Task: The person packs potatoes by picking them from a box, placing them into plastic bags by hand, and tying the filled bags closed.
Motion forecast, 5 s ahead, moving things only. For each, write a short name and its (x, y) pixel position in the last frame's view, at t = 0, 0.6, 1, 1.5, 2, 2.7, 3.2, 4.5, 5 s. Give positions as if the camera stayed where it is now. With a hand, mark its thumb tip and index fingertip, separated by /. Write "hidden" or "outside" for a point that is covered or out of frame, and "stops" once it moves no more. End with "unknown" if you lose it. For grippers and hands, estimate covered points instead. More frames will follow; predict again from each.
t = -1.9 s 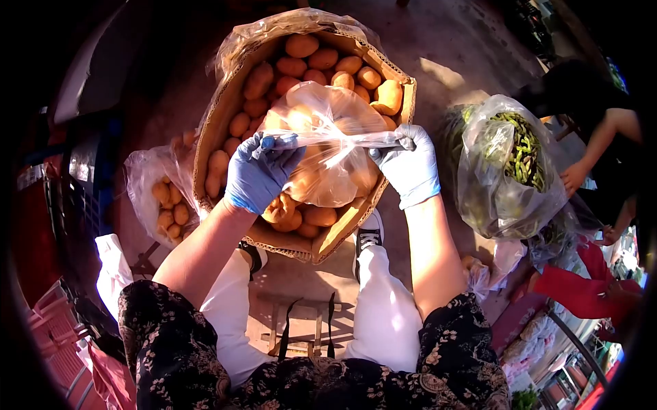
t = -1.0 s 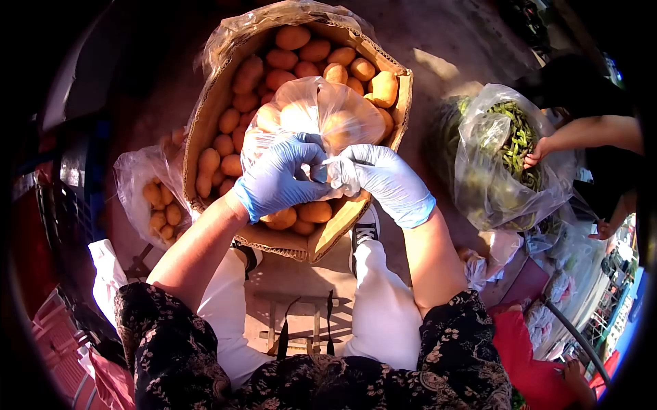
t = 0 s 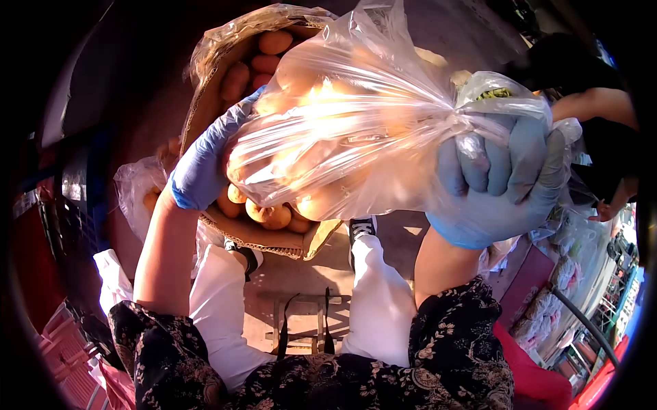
clear bag filled with potatoes: (344, 128) (443, 246) (426, 255) (446, 235) stops
cardboard box of potatoes: (272, 128) (272, 128) (272, 128) (272, 128) (286, 139) (282, 133) (280, 129) (273, 138) (273, 138)
bundle of white plastic bags: (111, 279) (111, 279) (111, 279) (111, 279) (111, 279) (111, 279) (111, 279) (136, 284) (103, 334)
left hand: (235, 108)/(269, 104) (429, 244)/(426, 240) (426, 243)/(419, 244) (382, 207)/(391, 198) (246, 196)/(256, 186) (236, 125)/(236, 107) (241, 90)/(247, 66) (138, 310)/(138, 309) (120, 357)/(113, 347)
right hand: (560, 136)/(528, 194) (492, 263)/(485, 272) (454, 261)/(448, 266) (425, 185)/(424, 180) (324, 188)/(345, 187) (314, 176)/(334, 179) (290, 158)/(306, 157) (72, 333)/(78, 331) (110, 360)/(105, 355)

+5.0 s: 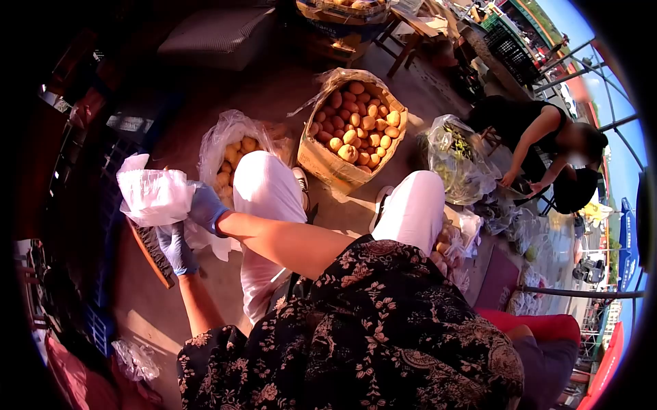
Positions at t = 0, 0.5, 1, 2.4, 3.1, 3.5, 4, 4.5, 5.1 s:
bundle of white plastic bags: (159, 197) (170, 189) (229, 187) (256, 166) (244, 162) (213, 150) (253, 159) (241, 186) (255, 191)
left hand: (176, 219)/(167, 210) (218, 234)/(196, 202) (274, 222)/(262, 187) (238, 169)/(245, 165) (217, 153)/(223, 149) (225, 167)/(229, 161) (251, 186)/(252, 177) (214, 179)/(226, 164) (220, 168)/(223, 165)
right hand: (172, 204)/(168, 196) (201, 190)/(201, 193) (275, 177)/(277, 176) (333, 126)/(325, 131) (337, 119)/(324, 124) (270, 180)/(274, 174) (278, 181)/(276, 172) (280, 187)/(282, 168) (325, 131)/(326, 134)

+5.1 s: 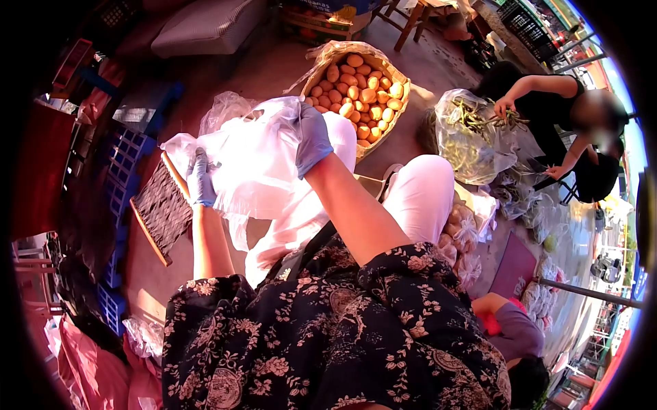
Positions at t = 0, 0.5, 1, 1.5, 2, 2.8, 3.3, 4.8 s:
bundle of white plastic bags: (231, 169) (150, 206) (120, 226) (161, 228) (154, 213) hidden hidden hidden
single translucent plastic bag: (277, 143) (263, 141) (189, 185) (222, 184) (244, 176) (395, 104) (399, 93) (389, 66)
left hand: (195, 150)/(200, 146) (103, 211)/(106, 198) (105, 207)/(113, 212) (166, 211)/(156, 204) (159, 199)/(157, 191) (370, 80)/(373, 83) (400, 86)/(399, 90) (352, 48)/(352, 44)
right hand: (288, 102)/(286, 106) (278, 86)/(265, 84) (205, 152)/(196, 150) (227, 143)/(219, 142) (250, 135)/(237, 136) (439, 106)/(429, 102) (413, 86)/(409, 88) (410, 80)/(407, 83)

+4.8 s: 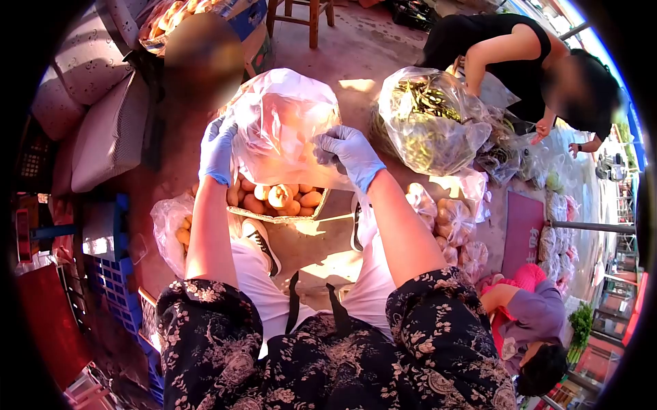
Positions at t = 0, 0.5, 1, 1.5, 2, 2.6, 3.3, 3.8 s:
single translucent plastic bag: (284, 125) (316, 139) (303, 135) (269, 162) (224, 141) (211, 137) (271, 178) (289, 164)
pair of round potatoes: hidden hidden hidden hidden (270, 196) (268, 175) (301, 153) (311, 146)
left hand: (232, 124)/(231, 114) (286, 131)/(281, 133) (228, 137)/(215, 132) (208, 139)/(211, 129) (165, 156)/(168, 152) (165, 140)/(171, 136) (280, 154)/(293, 151) (302, 153)/(311, 134)
right hand: (316, 137)/(315, 141) (320, 133)/(329, 138) (393, 100)/(387, 106) (316, 127)/(320, 123) (273, 201)/(281, 195) (263, 180)/(272, 173) (291, 173)/(297, 133) (301, 165)/(307, 124)

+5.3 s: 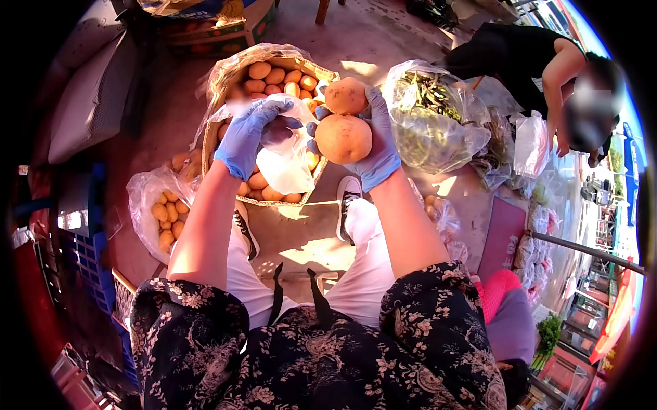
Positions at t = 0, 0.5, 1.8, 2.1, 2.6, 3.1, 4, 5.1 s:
single translucent plastic bag: (284, 149) (275, 151) (270, 156) (267, 150) (269, 161) (258, 168) (235, 160) (246, 164)
oval yellow potato: hidden hidden hidden (284, 115) (286, 119) (265, 125) (202, 110) (250, 125)
left hand: (280, 103)/(291, 106) (261, 91)/(288, 101) (237, 155)/(238, 165) (242, 149)/(242, 153) (237, 158)/(233, 166) (255, 123)/(258, 130) (193, 117)/(201, 111) (187, 126)/(201, 124)
right hand: (375, 86)/(329, 93) (366, 84)/(326, 92) (288, 101)/(289, 105) (289, 118)/(280, 105) (306, 110)/(277, 102) (255, 146)/(253, 115) (198, 131)/(197, 109) (242, 104)/(239, 117)

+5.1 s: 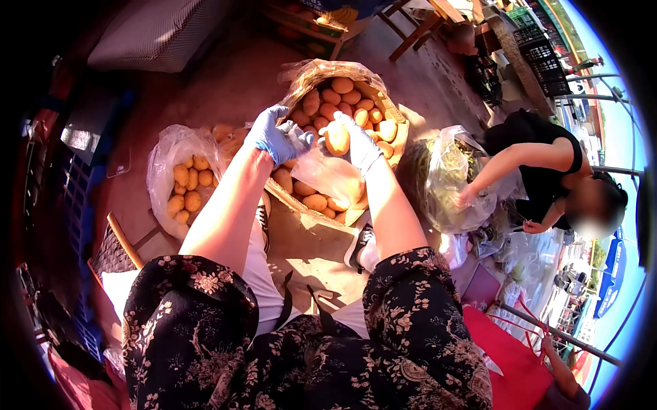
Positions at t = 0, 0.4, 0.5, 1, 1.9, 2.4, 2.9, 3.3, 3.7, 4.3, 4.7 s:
single translucent plastic bag: (328, 174) (338, 166) (340, 159) (336, 155) (322, 171) (307, 166) (303, 161) (312, 161) (315, 165) stops
long brown potato: (311, 101) (311, 101) (311, 101) (322, 105) (314, 108) (298, 110) (301, 107) (313, 100) (310, 106) (318, 103) (320, 103)
left hand: (284, 109)/(298, 114) (303, 113)/(311, 121) (308, 112)/(315, 118) (313, 115)/(320, 113) (289, 92)/(301, 105) (280, 101)/(290, 106) (274, 91)/(283, 91) (296, 96)/(305, 88) (300, 109)/(307, 91) (300, 105)/(312, 96) (296, 100)/(310, 94)
right hand: (340, 116)/(328, 125) (339, 131)/(339, 138) (339, 110)/(343, 116) (317, 114)/(326, 101) (305, 123)/(313, 92) (293, 117)/(290, 93) (303, 101)/(298, 91) (306, 118)/(308, 83) (315, 121)/(309, 87) (318, 121)/(319, 85) (317, 121)/(320, 84)

